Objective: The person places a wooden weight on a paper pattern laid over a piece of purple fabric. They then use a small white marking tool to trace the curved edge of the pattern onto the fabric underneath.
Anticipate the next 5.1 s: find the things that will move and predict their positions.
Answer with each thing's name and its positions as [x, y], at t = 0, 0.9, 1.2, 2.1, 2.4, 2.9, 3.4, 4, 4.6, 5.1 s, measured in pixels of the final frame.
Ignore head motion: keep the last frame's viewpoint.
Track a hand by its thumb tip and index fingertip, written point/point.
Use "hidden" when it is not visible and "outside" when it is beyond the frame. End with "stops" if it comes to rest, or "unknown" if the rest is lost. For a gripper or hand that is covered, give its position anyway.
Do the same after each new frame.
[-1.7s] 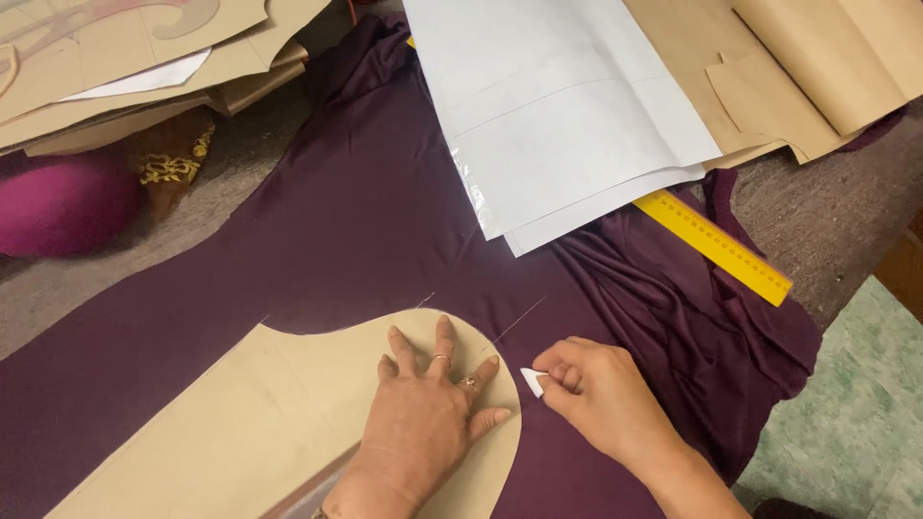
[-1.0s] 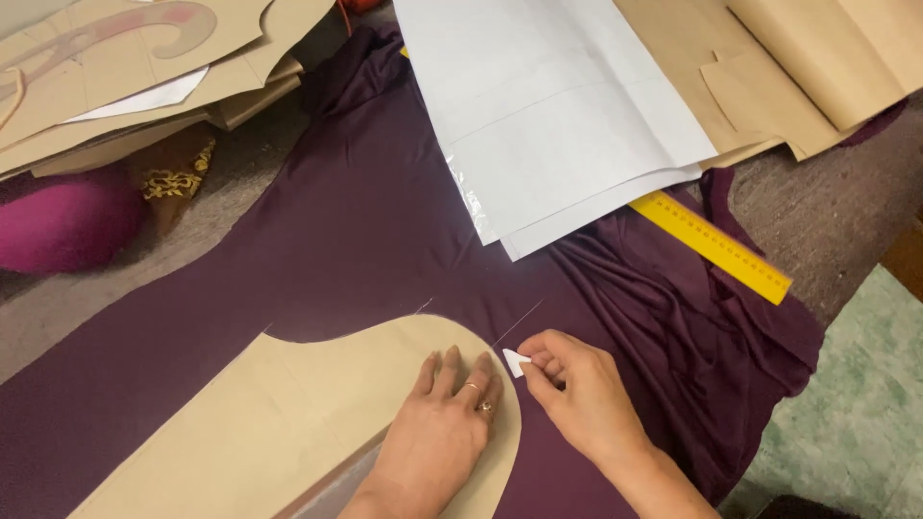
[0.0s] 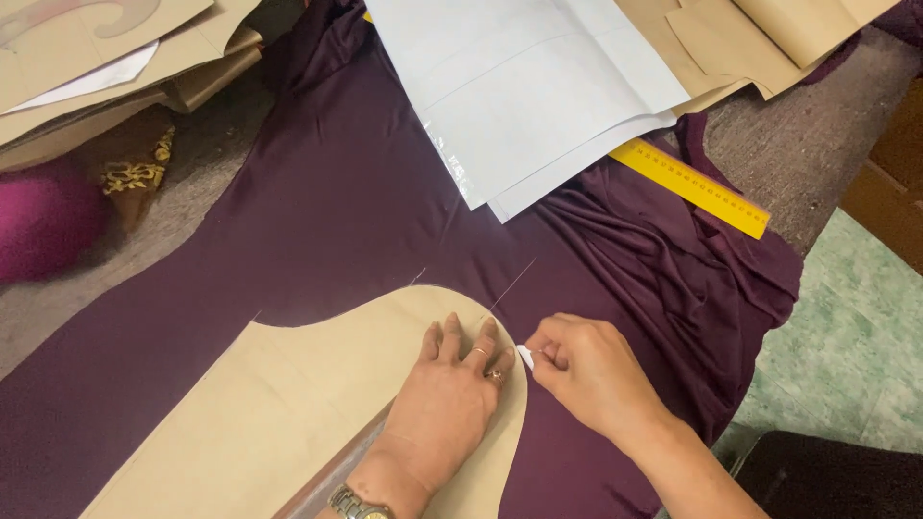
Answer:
white tailor's chalk: [525, 356] [526, 357] [541, 368] [544, 387] [537, 374] [535, 394] [541, 394] [534, 425] [542, 408] [530, 434]
left hand: [482, 395]/[507, 349] [483, 396]/[513, 355] [482, 394]/[514, 352] [480, 406]/[514, 370] [483, 407]/[514, 383] [489, 408]/[514, 384] [496, 406]/[510, 398] [499, 417]/[513, 402] [496, 434]/[518, 414] [497, 437]/[520, 413]
right hand: [538, 357]/[535, 364] [538, 359]/[543, 371] [551, 370]/[547, 369] [556, 390]/[550, 390] [546, 379]/[537, 371] [542, 400]/[542, 406] [548, 398]/[542, 390] [548, 429]/[538, 435] [549, 412]/[543, 406] [543, 444]/[533, 445]

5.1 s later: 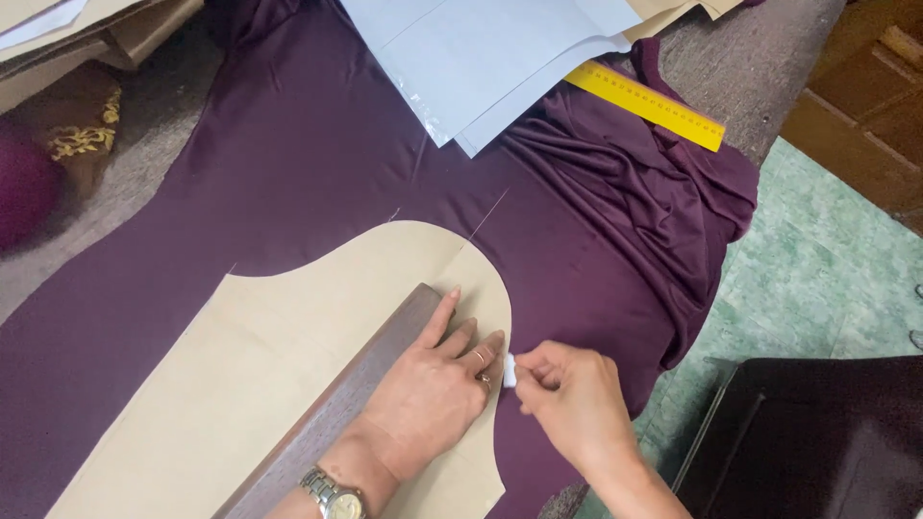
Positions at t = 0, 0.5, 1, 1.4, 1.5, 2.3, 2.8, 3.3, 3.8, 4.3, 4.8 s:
white tailor's chalk: [509, 371] [515, 364] [517, 363] [514, 364] [513, 368] [510, 389] [513, 423] [505, 412] [509, 438] [503, 438] [511, 465]
left hand: [478, 376]/[498, 352] [480, 394]/[494, 375] [469, 402]/[495, 373] [472, 403]/[497, 372] [472, 402]/[497, 371] [468, 412]/[491, 394] [472, 417]/[479, 412] [453, 440]/[484, 418] [464, 454]/[471, 444] [451, 489]/[482, 457] [450, 496]/[487, 464]
right hand: [522, 378]/[513, 380] [522, 366]/[520, 366] [523, 362]/[521, 362] [521, 363]/[518, 365] [520, 368]/[516, 369] [517, 390]/[513, 390] [520, 427]/[513, 422] [514, 416]/[507, 413] [518, 441]/[511, 440] [513, 443]/[503, 441] [524, 470]/[513, 472]

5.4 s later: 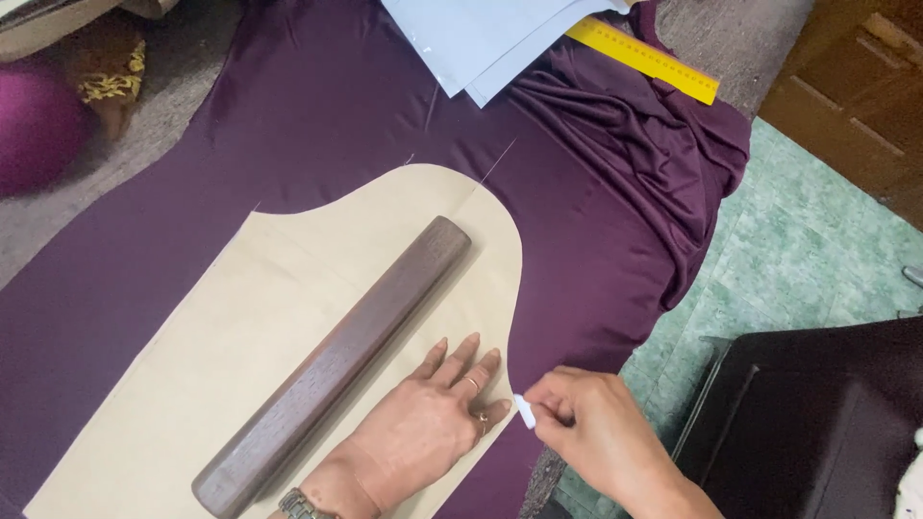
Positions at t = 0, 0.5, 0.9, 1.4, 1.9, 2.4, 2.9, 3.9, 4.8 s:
white tailor's chalk: [525, 411] [521, 394] [528, 413] [542, 399] [511, 441] [537, 408] [524, 409] [505, 429] [473, 473]
left hand: [464, 425]/[502, 404] [466, 430]/[504, 412] [467, 431]/[508, 414] [495, 427]/[509, 389] [508, 453]/[501, 462] [450, 433]/[485, 416] [454, 423]/[483, 419] [460, 425]/[482, 420] [453, 427]/[490, 416]
right hand: [537, 412]/[533, 420] [532, 399]/[523, 406] [543, 421]/[536, 427] [564, 427]/[553, 411] [521, 467]/[518, 464] [537, 424]/[539, 411] [526, 422]/[521, 425] [503, 449]/[500, 455] [471, 503]/[464, 503]

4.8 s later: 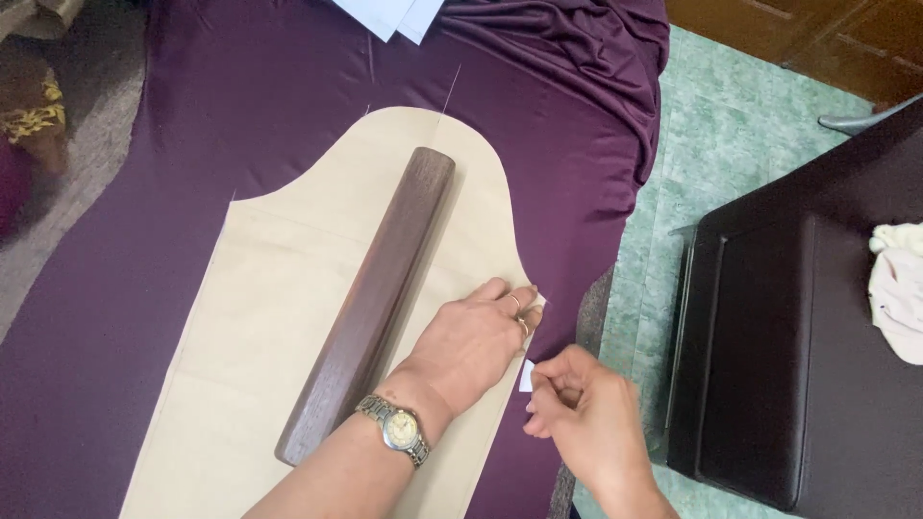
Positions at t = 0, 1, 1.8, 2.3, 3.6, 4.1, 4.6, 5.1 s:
white tailor's chalk: [528, 376] [514, 406] [532, 393] [419, 461] [193, 510] stops
long dark wooden weight: [369, 303] [369, 303] [369, 303] [369, 303] [366, 315] [371, 271] [378, 279] [368, 277]
beige paper sleeve pattern: [350, 327] [350, 327] [350, 327] [350, 327] [350, 327] [340, 307] [341, 300] [356, 335]
left hand: [499, 337]/[528, 318] [503, 356]/[534, 313] [477, 448]/[490, 413] outside [312, 493]/[303, 450] [370, 343]/[318, 309] [384, 346]/[334, 322] [392, 333]/[333, 296]
right hand: [541, 386]/[535, 388] [524, 423]/[522, 429] [546, 415]/[546, 413] [405, 495]/[397, 482] [496, 207]/[489, 208] [436, 112]/[453, 104] [438, 120]/[458, 121] [442, 124]/[458, 126]

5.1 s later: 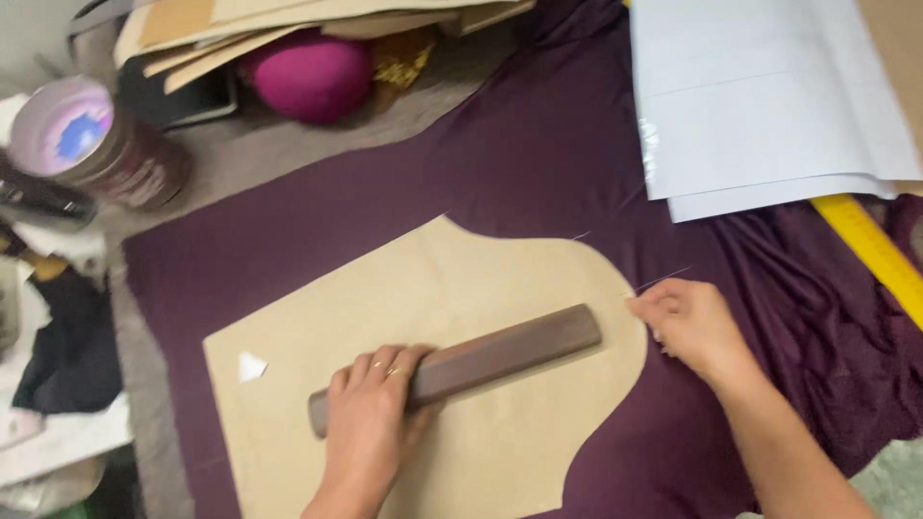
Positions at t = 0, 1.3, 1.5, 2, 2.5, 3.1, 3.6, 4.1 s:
beige paper sleeve pattern: [418, 375] [392, 408] stops
left hand: [436, 410]/[428, 350] outside outside outside outside outside outside outside

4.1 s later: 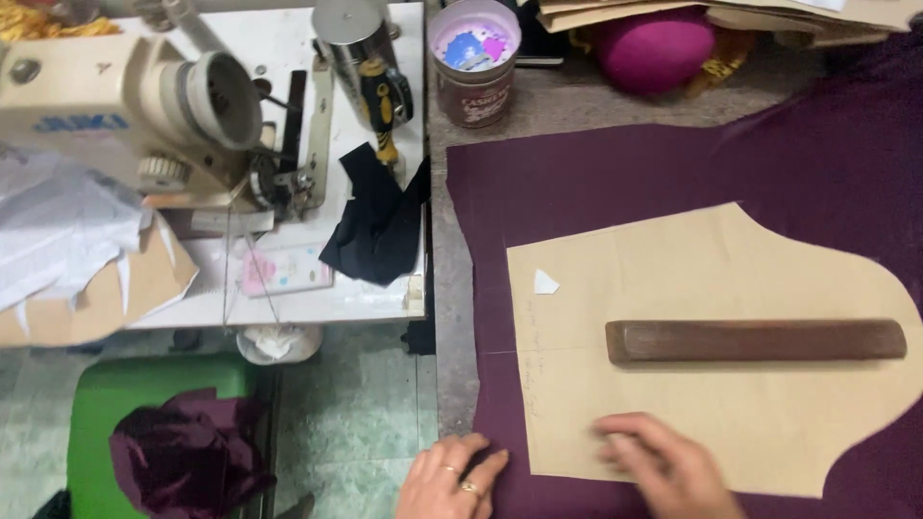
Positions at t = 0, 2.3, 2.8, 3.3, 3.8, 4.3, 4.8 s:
large purple fabric: [829, 213] [850, 221] stops
right hand: [620, 441]/[600, 429] outside outside outside [828, 458]/[792, 439] [913, 401]/[883, 391] [798, 457]/[776, 453]

